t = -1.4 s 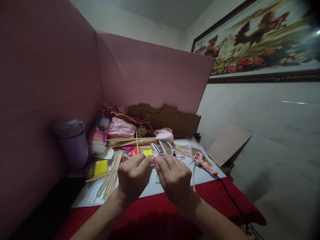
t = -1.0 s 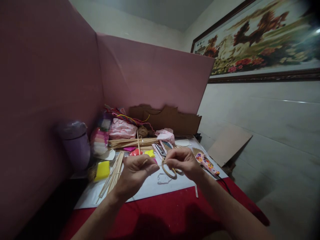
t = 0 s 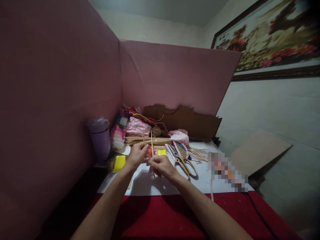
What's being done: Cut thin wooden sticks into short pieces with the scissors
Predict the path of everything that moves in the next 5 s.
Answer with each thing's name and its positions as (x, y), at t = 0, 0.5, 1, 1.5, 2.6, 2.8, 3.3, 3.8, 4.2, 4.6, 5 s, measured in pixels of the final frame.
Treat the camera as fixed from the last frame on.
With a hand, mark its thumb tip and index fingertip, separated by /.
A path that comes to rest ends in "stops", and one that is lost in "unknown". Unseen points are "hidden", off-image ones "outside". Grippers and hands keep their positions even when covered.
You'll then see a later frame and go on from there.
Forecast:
short wooden stick: (146, 155) (149, 157) (142, 156) (132, 156) hidden hidden hidden hidden hidden hidden hidden
short wooden stick: (150, 160) (152, 161) (153, 165) (148, 155) (171, 149) (170, 147) (167, 144) (166, 147) stops
thin wooden stick: hidden hidden hidden hidden (155, 137) (157, 132) (160, 134) (160, 135) (161, 135) stops
left hand: (153, 144)/(149, 149) (156, 147)/(150, 154) (147, 141)/(142, 149) (140, 137)/(138, 142) (157, 147)/(154, 152) (161, 146)/(157, 150) (164, 155)/(159, 157) (164, 161)/(160, 161) (163, 164)/(160, 163) (161, 164)/(160, 165) (160, 168)/(162, 169)
right hand: (147, 162)/(150, 169) (149, 165)/(149, 171) (148, 165)/(150, 172) (143, 156)/(144, 163) (168, 149)/(167, 156) (166, 149)/(166, 156) (162, 154)/(163, 160) (161, 156)/(161, 161) (159, 159)/(160, 160) stops

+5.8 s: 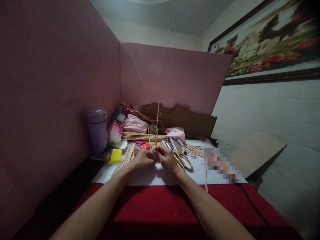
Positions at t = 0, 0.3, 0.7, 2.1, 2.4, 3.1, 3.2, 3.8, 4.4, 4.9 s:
gold-handled scissors: (180, 158) (180, 158) (180, 158) (180, 158) (174, 153) (189, 152) (187, 154) (180, 152) (180, 154) (182, 157)
short wooden stick: (157, 140) (154, 141) (155, 141) (153, 153) (155, 150) (151, 144) (152, 146) hidden hidden hidden
thin wooden stick: (157, 129) (155, 129) (156, 129) (151, 131) (157, 129) (159, 128) (159, 130) (165, 135) (163, 136) (164, 139)
left hand: (155, 162)/(155, 163) (152, 164)/(155, 164) (152, 164)/(154, 164) (157, 133)/(155, 137) (161, 133)/(159, 138) (159, 131)/(158, 138) (161, 132)/(159, 141) (166, 137)/(166, 144) (166, 138)/(165, 147) (161, 141)/(162, 146)
right hand: (154, 151)/(154, 155) (153, 152)/(153, 156) (154, 152)/(155, 156) (160, 149)/(162, 154) (178, 161)/(177, 153) (188, 158)/(186, 156) (183, 164)/(183, 156) (175, 161)/(177, 153) (173, 162)/(178, 157) (173, 165)/(178, 159)

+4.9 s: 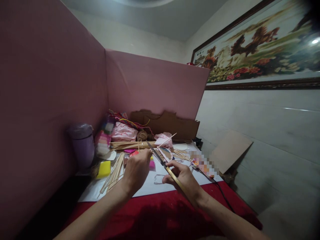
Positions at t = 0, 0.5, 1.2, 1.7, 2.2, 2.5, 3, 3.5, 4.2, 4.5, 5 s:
gold-handled scissors: (169, 170) (170, 171) (172, 173) (172, 174) (172, 175) (172, 174) (166, 158) (165, 150) stops
short wooden stick: hidden hidden hidden hidden (132, 187) (132, 187) (134, 176) (126, 171) (116, 165) (114, 166) (113, 171)
thin wooden stick: (153, 152) (155, 151) (156, 152) (155, 152) (154, 156) (154, 156) (146, 149) (149, 146) (149, 157) (148, 157) (146, 160)
left hand: (150, 154)/(151, 158) (154, 153)/(149, 159) (155, 155)/(149, 161) (154, 153)/(150, 161) (155, 162)/(148, 161) (156, 161)/(149, 161) (150, 146)/(146, 151) (148, 147)/(147, 152) (146, 158)/(147, 160) (145, 158)/(145, 161) (144, 161)/(142, 166)
right hand: (160, 179)/(165, 171) (162, 182)/(166, 170) (164, 184)/(168, 172) (162, 183)/(167, 172) (165, 190)/(168, 173) (166, 189)/(169, 172) (168, 161)/(169, 156) (159, 149)/(159, 148) (154, 156)/(152, 154) (152, 157)/(152, 156) (150, 161)/(150, 163)

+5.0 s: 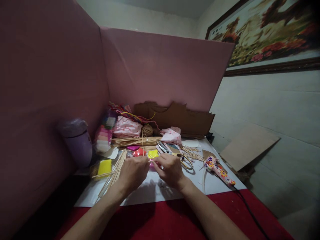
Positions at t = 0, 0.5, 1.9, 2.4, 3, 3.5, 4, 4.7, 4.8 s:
short wooden stick: (111, 173) (127, 169) (140, 167) (143, 172) (143, 172) (125, 159) (125, 171) hidden hidden
thin wooden stick: (150, 161) (125, 169) (142, 166) (144, 172) (144, 171) (123, 159) (120, 170) hidden hidden
left hand: (148, 162)/(145, 168) (133, 141)/(139, 142) (123, 137)/(127, 141) (138, 147)/(138, 149) (139, 148)/(140, 153) (131, 144)/(127, 150) (125, 152)/(122, 156) (122, 153)/(122, 153) (123, 153)/(122, 153)
right hand: (154, 162)/(154, 165) (162, 156)/(159, 156) (141, 179)/(145, 185) (140, 178)/(144, 184) (140, 178)/(145, 184) (141, 177)/(142, 184) (142, 176)/(143, 182) (161, 154)/(160, 163) (163, 153)/(161, 161)

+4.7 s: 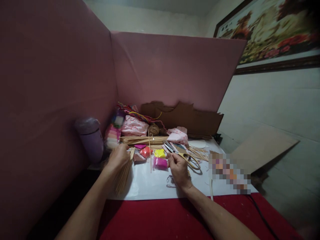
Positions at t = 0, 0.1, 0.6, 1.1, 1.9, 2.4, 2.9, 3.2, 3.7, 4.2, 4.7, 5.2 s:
long wooden stick: (150, 150) (150, 150) (150, 150) (150, 148) (162, 128) (158, 138) (161, 137) (162, 136) (164, 136) (164, 137) (164, 137) (159, 137)
short wooden stick: hidden hidden hidden hidden hidden hidden hidden hidden (148, 158) (155, 156) (156, 158) (156, 158)
left hand: (130, 151)/(130, 151) (131, 151)/(131, 150) (147, 156)/(149, 158) (153, 160)/(149, 165) (156, 158)/(154, 163) (132, 154)/(133, 155) unknown
right hand: (169, 153)/(167, 162) (170, 152)/(168, 159) (162, 164)/(160, 162) (161, 164)/(160, 163) (161, 160)/(159, 161) (158, 165)/(160, 173) (158, 165)/(160, 173) (159, 165)/(160, 172) (159, 163)/(160, 171) (158, 164)/(157, 170) stops

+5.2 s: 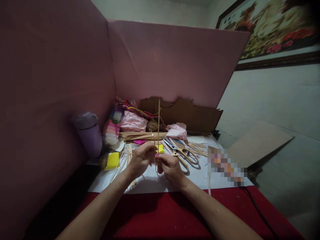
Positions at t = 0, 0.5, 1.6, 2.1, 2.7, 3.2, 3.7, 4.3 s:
long wooden stick: (158, 131) (160, 131) (166, 131) (165, 131) (154, 131) (157, 132) (154, 133) (154, 133)
left hand: (156, 153)/(157, 154) (156, 153)/(157, 154) (145, 157)/(149, 156) (131, 159)/(136, 163) (160, 150)/(160, 150) (162, 151)/(159, 157) (160, 149)/(157, 155) (157, 143)/(159, 144)
right hand: (157, 160)/(156, 166) (157, 159)/(156, 165) (158, 158)/(157, 163) (159, 158)/(159, 164) (155, 162)/(154, 167) (154, 163)/(152, 166) (157, 168)/(156, 170) (156, 167)/(154, 170)

